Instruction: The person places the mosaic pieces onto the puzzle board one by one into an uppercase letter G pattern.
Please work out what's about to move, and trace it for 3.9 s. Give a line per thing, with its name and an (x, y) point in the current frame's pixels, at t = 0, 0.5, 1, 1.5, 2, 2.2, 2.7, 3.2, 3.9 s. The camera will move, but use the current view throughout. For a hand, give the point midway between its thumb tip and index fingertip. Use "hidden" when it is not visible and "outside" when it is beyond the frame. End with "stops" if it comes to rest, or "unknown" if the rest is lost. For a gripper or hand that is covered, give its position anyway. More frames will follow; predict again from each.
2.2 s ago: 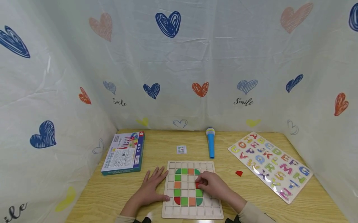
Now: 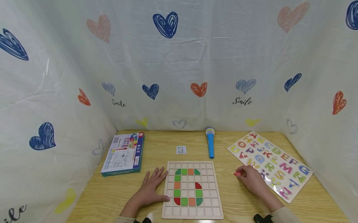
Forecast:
red quarter-circle mosaic piece: (237, 174) (233, 175) (222, 176) (207, 180) (195, 183) (191, 184) stops
right hand: (236, 177) (232, 178) (220, 178) (206, 181) (193, 185) (190, 186) (188, 188) (189, 189) (193, 188)

